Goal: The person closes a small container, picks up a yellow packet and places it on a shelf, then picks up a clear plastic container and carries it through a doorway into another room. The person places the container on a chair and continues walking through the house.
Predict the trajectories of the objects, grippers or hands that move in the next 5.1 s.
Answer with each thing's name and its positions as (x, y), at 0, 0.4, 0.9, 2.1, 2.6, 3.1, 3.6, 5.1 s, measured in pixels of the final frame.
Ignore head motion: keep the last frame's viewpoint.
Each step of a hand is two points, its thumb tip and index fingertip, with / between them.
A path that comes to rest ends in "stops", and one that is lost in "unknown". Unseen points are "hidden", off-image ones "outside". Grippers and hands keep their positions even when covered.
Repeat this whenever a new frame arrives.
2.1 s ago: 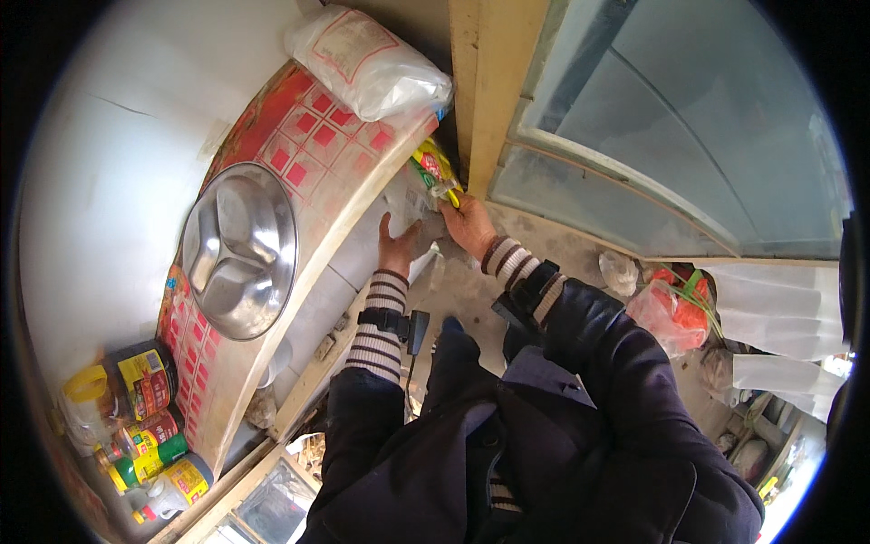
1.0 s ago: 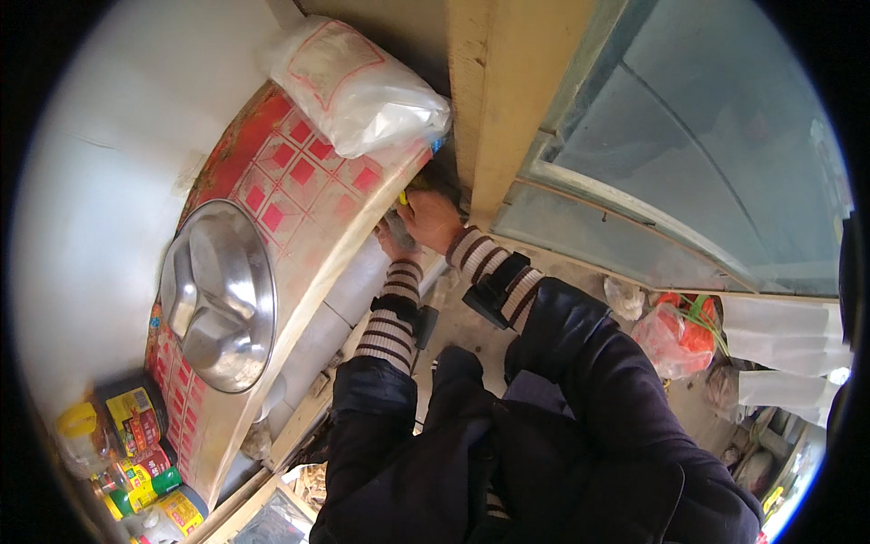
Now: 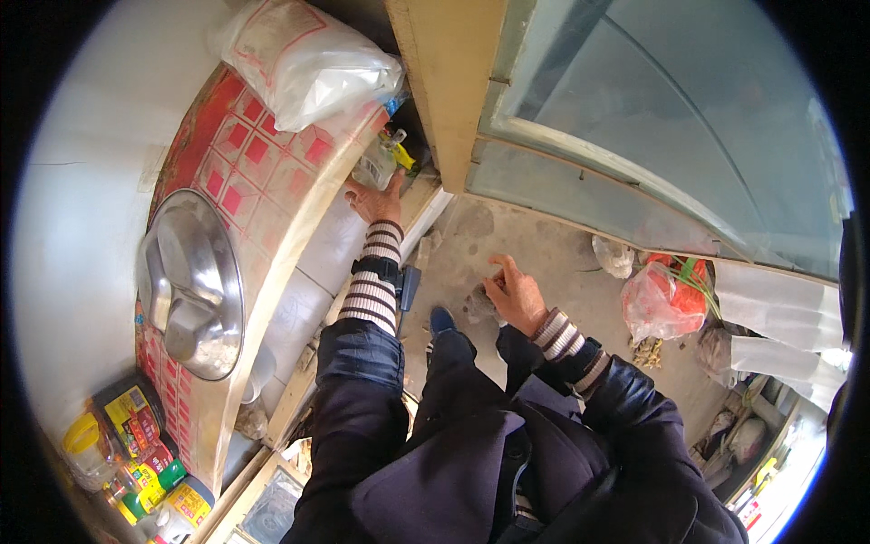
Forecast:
clear plastic bag with green print: (374, 166) (386, 149) (378, 154) stops
gray-pink cleaning rag: (480, 303) (496, 318) (512, 329) (528, 380) (506, 398) (524, 401) (526, 399) (596, 400)
bottle with red label: hidden hidden hidden (334, 182) (334, 182) (327, 177) (326, 185) (303, 212)
left hand: (406, 173)/(347, 171) (390, 161)/(357, 153) (416, 178)/(403, 179) (393, 229)/(387, 239) (344, 262)/(341, 250) (311, 170)/(254, 179) (303, 165)/(264, 166) (484, 314)/(476, 307)
right hand: (486, 284)/(493, 262) (504, 301)/(509, 283) (523, 309)/(525, 303) (545, 362)/(541, 360) (523, 379)/(515, 382) (543, 384)/(534, 387) (544, 382)/(536, 384) (629, 400)/(613, 383)

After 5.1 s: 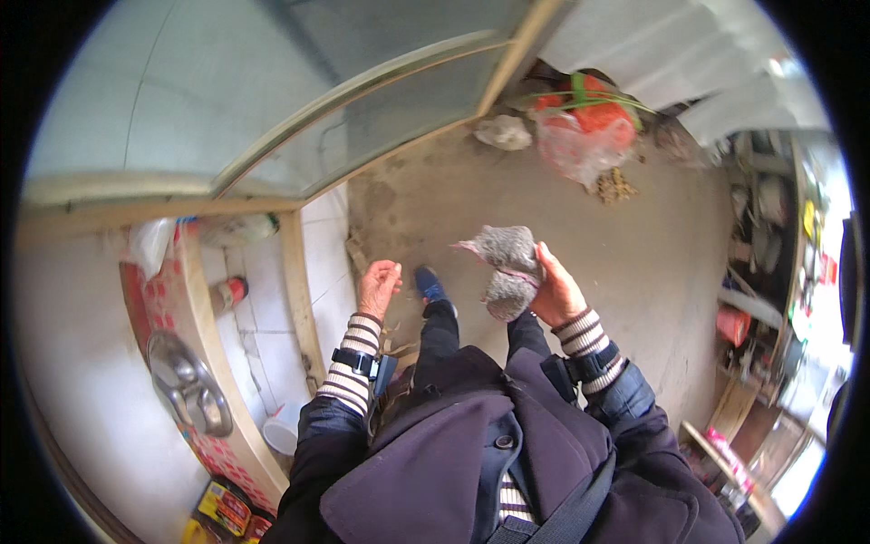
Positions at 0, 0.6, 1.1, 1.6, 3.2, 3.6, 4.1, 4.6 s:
gray-pink cleaning rag: (507, 269) (661, 247) (717, 276) (761, 265) (801, 264) (794, 244) (788, 235) (787, 242)
left hand: (395, 267)/(391, 266) (640, 238)/(637, 202) (723, 266)/(728, 260) (767, 254)/(767, 253) (788, 229)/(785, 230) (781, 206)/(778, 207) (781, 207)/(777, 207) (792, 220)/(787, 218)
right hand: (542, 247)/(514, 243) (668, 262)/(660, 226) (718, 279)/(720, 260) (766, 270)/(760, 262) (802, 262)/(804, 260) (799, 235)/(798, 241) (792, 227)/(791, 230) (792, 236)/(789, 233)

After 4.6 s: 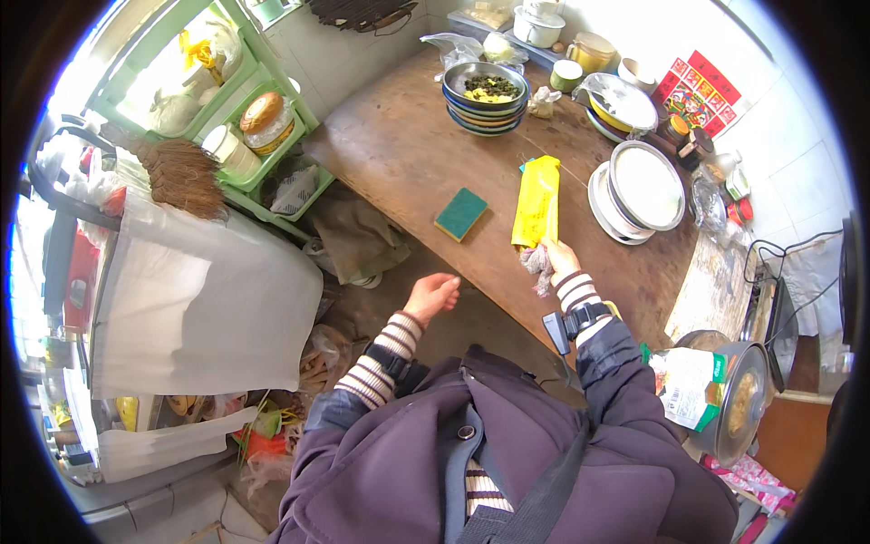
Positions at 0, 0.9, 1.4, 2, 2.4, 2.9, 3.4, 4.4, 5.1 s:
gray-pink cleaning rag: (538, 267) (442, 330) hidden hidden hidden outside outside (213, 538) (208, 536)
yellow packet with binder clip: (537, 203) (354, 299) (307, 427) (256, 501) outside outside outside outside outside
left hand: (457, 280)/(457, 280) (379, 323)/(376, 306) (333, 438)/(328, 412) (277, 500)/(270, 489) outside/(274, 542) outside outside outside outside
right hand: (540, 236)/(533, 236) (429, 302)/(425, 307) (282, 386)/(271, 386) (256, 506)/(251, 508) outside outside outside (211, 539)/(210, 536) (207, 536)/(206, 534)

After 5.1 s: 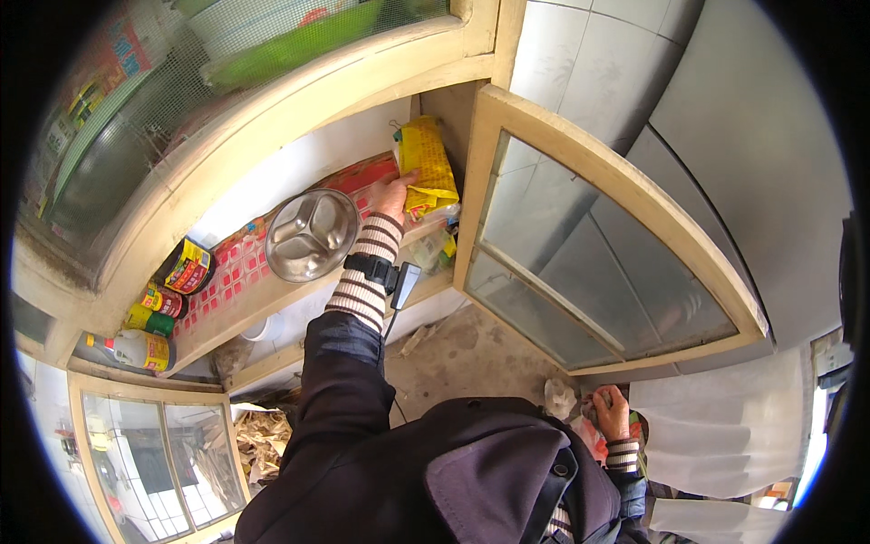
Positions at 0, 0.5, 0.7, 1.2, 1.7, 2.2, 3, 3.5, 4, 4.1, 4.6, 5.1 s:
gray-pink cleaning rag: (598, 403) (590, 403) (588, 403) (587, 406) (579, 415) (565, 450) outside outside outside outside outside hidden
yellow packet with binder clip: (427, 166) (432, 162) (433, 162) (438, 163) (446, 165) (446, 165) (446, 165) hidden hidden hidden hidden hidden
left hand: (417, 170)/(414, 168) (422, 163)/(421, 170) (419, 161)/(417, 173) (417, 161)/(420, 173) (412, 231)/(412, 231) (465, 378)/(462, 380) (529, 484)/(525, 482) (549, 513)/(547, 504) outside outside outside outside
right hand: (597, 397)/(598, 394) (588, 395)/(591, 393) (586, 396)/(590, 393) (586, 399)/(589, 396) (577, 407)/(580, 405) (565, 441)/(567, 440) outside outside outside outside outside unknown

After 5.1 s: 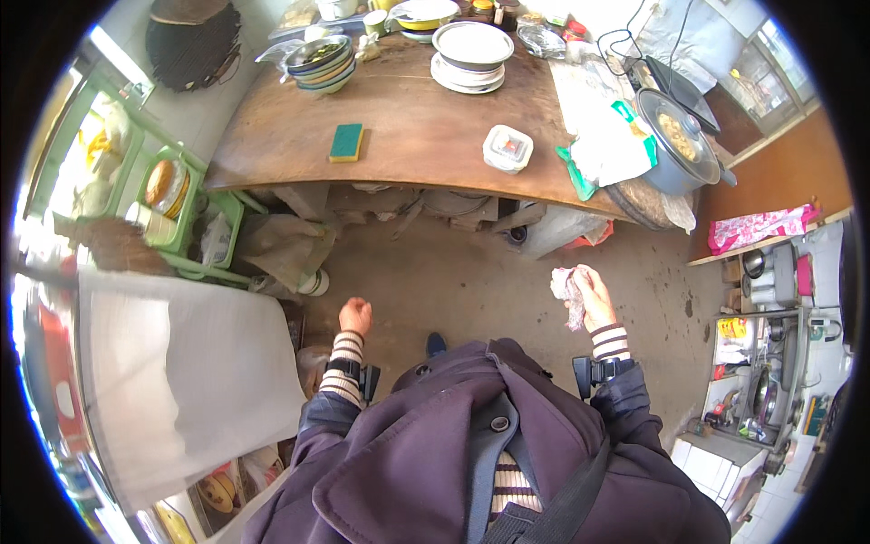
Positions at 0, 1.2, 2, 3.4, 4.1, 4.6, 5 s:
gray-pink cleaning rag: (568, 292) (512, 132) stops
green and yellow sponge: (347, 141) (345, 146) (349, 124) (342, 133) stops
small square lidded container: (507, 148) (495, 154) (492, 158) (519, 120) (504, 99) stops
left hand: (366, 304)/(364, 305) (352, 172)/(323, 151) (348, 143)/(330, 120) (373, 149)/(361, 127) (413, 98)/(399, 74) (408, 114)/(398, 87) (416, 121)/(408, 101)
right hand: (579, 272)/(578, 266) (499, 181)/(496, 136) (488, 180)/(494, 133) (508, 126)/(518, 98) (408, 86)/(387, 97) (400, 106)/(393, 117) (408, 117)/(406, 129)

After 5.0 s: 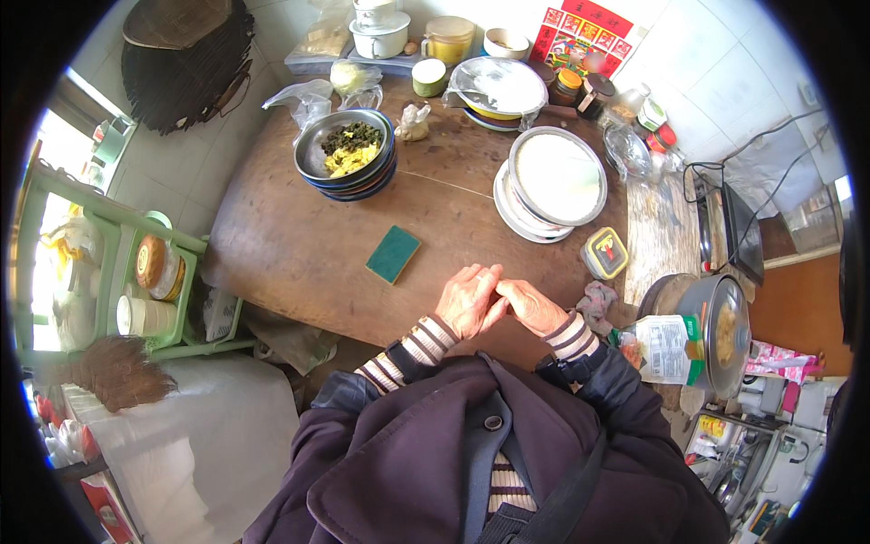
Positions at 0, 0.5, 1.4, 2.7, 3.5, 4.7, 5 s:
stack of white plates and bowls: (553, 182) (553, 182) (553, 182) (551, 191) (536, 205) (518, 212) (518, 212)
left hand: (505, 299)/(500, 266) (502, 308)/(497, 277) (501, 305)/(497, 283) (495, 187)/(493, 198) (478, 190)/(477, 198) (318, 304)/(325, 292) (243, 407)/(251, 402)
right hand: (497, 294)/(487, 299) (501, 299)/(489, 304) (526, 295)/(514, 299) (613, 172)/(584, 182) (594, 186)/(564, 191) (592, 206)/(591, 209) (524, 236)/(529, 245)

